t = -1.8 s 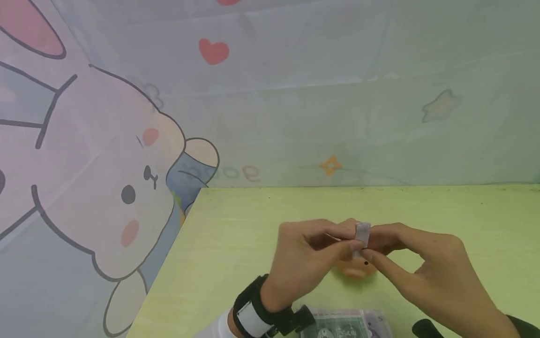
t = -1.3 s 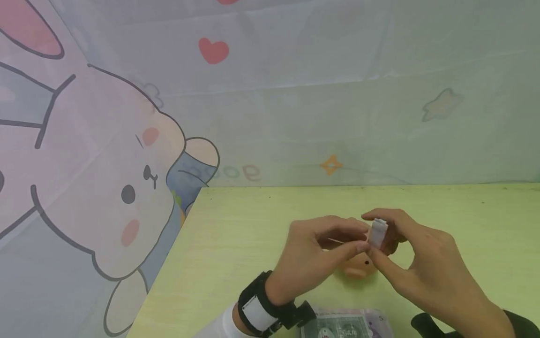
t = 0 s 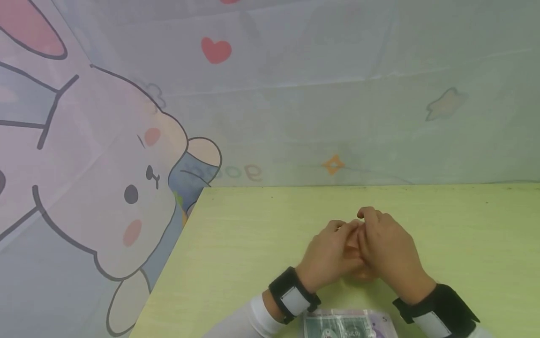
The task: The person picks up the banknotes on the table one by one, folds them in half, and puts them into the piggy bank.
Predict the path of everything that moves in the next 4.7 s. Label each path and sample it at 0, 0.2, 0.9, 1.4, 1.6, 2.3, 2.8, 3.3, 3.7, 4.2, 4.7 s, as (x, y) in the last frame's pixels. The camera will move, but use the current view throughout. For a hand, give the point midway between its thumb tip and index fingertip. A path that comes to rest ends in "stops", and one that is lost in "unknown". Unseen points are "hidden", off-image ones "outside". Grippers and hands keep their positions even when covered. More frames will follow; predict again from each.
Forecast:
green banknote: (338, 325) (338, 325) (338, 325) (338, 325) (338, 325) (338, 325) outside outside (337, 330) (341, 255) hidden
left hand: (363, 235) (361, 236) (363, 235) (363, 235) (362, 236) (346, 228) (322, 322) (322, 319) (319, 304) (310, 240) unknown
right hand: (364, 221) (362, 224) (360, 224) (362, 230) (365, 236) (362, 239) (340, 327) (350, 332) (355, 310) (377, 246) unknown

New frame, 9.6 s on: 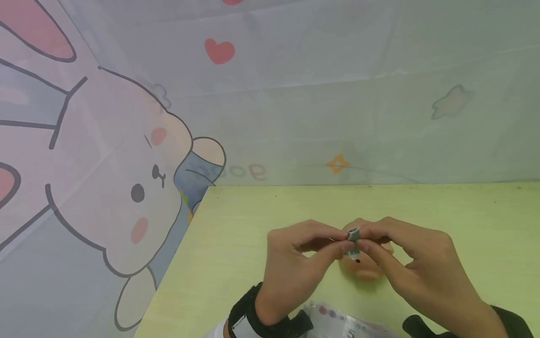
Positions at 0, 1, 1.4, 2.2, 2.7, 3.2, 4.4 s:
green banknote: (354, 242) (387, 215) (374, 220) hidden hidden hidden hidden
left hand: (351, 236) (359, 224) (360, 234) (362, 234) (361, 234) (357, 230) (340, 311)
right hand: (356, 238) (372, 213) (366, 215) (362, 222) (367, 228) (370, 242) (372, 329)

